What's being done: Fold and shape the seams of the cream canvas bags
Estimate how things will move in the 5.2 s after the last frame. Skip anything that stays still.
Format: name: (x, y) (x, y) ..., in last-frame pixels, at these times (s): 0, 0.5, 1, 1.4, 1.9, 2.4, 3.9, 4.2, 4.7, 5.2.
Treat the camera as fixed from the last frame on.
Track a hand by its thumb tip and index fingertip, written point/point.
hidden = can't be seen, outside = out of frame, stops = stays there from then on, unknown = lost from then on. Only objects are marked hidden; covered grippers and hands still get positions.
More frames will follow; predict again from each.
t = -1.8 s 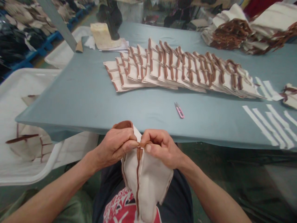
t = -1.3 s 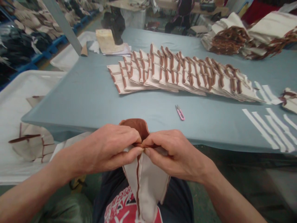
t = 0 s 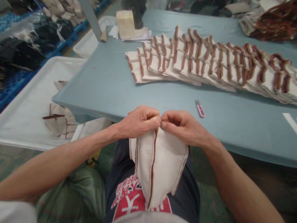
cream canvas bag with brown trim: (159, 160) (168, 157) (173, 163) (161, 152) (165, 160) (160, 160) (156, 165) (153, 164) (159, 158) (178, 162)
left hand: (158, 122)/(148, 126) (164, 123)/(148, 134) (169, 140)/(149, 142) (141, 117)/(131, 132) (176, 138)/(162, 133) (165, 133)/(160, 142) (171, 135)/(148, 140) (163, 131)/(145, 135) (170, 117)/(154, 130) (179, 123)/(166, 146)
right hand: (158, 125)/(164, 131) (162, 134)/(171, 138) (174, 144)/(176, 148) (182, 134)/(197, 134) (177, 134)/(183, 139) (172, 135)/(179, 138) (156, 138)/(171, 144) (154, 123)/(166, 140) (154, 123)/(162, 120) (210, 111)/(185, 109)

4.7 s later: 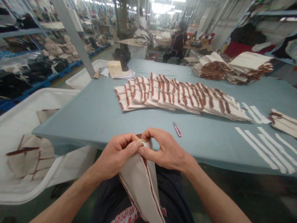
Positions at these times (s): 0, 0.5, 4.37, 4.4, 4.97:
cream canvas bag with brown trim: (140, 180) (150, 178) (174, 152) (173, 155) (155, 180)
white fabric strip: hidden hidden (218, 111) (216, 115) (165, 146)
left hand: (146, 142)/(136, 154) (148, 147)/(144, 166) (176, 134)/(171, 138) (174, 133)/(170, 138) (158, 152)/(160, 135)
right hand: (137, 148)/(143, 145) (173, 136)/(161, 134) (215, 105)/(208, 111) (214, 107)/(205, 113) (172, 145)/(169, 149)

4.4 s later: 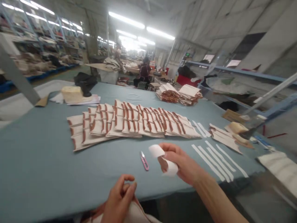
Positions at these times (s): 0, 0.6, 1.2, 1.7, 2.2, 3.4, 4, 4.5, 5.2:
cream canvas bag with brown trim: (135, 214) outside outside outside outside outside outside outside outside
white fabric strip: (164, 160) outside outside outside outside outside outside outside outside
left hand: (135, 179)/(133, 184) outside/(108, 200) outside outside outside outside outside outside outside
right hand: (161, 153)/(158, 156) outside outside outside outside outside outside outside outside

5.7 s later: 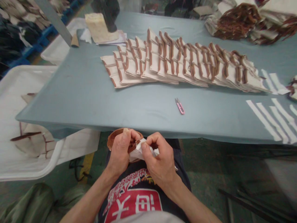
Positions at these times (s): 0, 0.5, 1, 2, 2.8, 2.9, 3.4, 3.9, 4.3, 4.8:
cream canvas bag with brown trim: (132, 152) (134, 147) (136, 148) (142, 164) (138, 168) (139, 167) (137, 167) (134, 166) stops
white fabric strip: (144, 147) (145, 149) (146, 156) (156, 164) (144, 158) (146, 157) (141, 159) (143, 161) (146, 157) (145, 156)
left hand: (128, 128)/(137, 148) (145, 147)/(140, 146) (140, 147)/(140, 149) (139, 140)/(138, 141) (133, 146)/(136, 148) (133, 145)/(137, 147) (131, 144)/(138, 150) (127, 141)/(135, 150) (136, 144)/(140, 145) (144, 141)/(142, 145)
right hand: (145, 144)/(147, 149) (147, 144)/(148, 149) (143, 145)/(147, 150) (142, 136)/(152, 142) (139, 144)/(154, 147) (140, 143)/(155, 146) (139, 146)/(144, 149) (144, 151)/(148, 155) (146, 145)/(150, 150) (145, 143)/(149, 150)

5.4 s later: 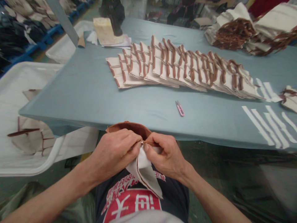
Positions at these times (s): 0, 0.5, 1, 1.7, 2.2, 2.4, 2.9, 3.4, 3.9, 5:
cream canvas bag with brown trim: (141, 164) (139, 165) (139, 162) (141, 163) (139, 155) (145, 153) (139, 148) (141, 137) (145, 139) (128, 139)
white fabric strip: (144, 159) (143, 162) (145, 163) (144, 164) (142, 153) (143, 150) (144, 143) (146, 139) (148, 149) (143, 138)
left hand: (137, 141)/(139, 148) (141, 142)/(135, 149) (145, 139)/(133, 153) (142, 149)/(128, 159) (139, 144)/(126, 153) (140, 141)/(128, 151) (138, 136)/(127, 150) (138, 132)/(129, 145) (134, 127)/(120, 143) (143, 145)/(136, 162)
right hand: (145, 145)/(150, 154) (146, 147)/(149, 155) (148, 150)/(151, 157) (148, 150)/(150, 158) (142, 137)/(143, 144) (138, 136)/(139, 141) (144, 139)/(144, 142) (147, 141)/(151, 150) (167, 164)/(167, 177) (143, 153)/(145, 156)

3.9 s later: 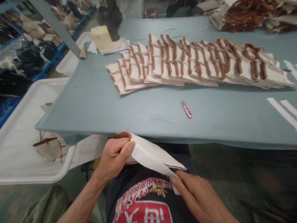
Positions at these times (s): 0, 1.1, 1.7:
cream canvas bag with brown trim: (148, 152) (131, 150) (132, 175)
white fabric strip: (152, 161) (146, 149) (135, 194)
left hand: (134, 140)/(120, 157) (145, 160)/(139, 180) (121, 178)/(113, 191)
right hand: (175, 176)/(177, 191) (149, 164)/(151, 168) (130, 192)/(148, 182)

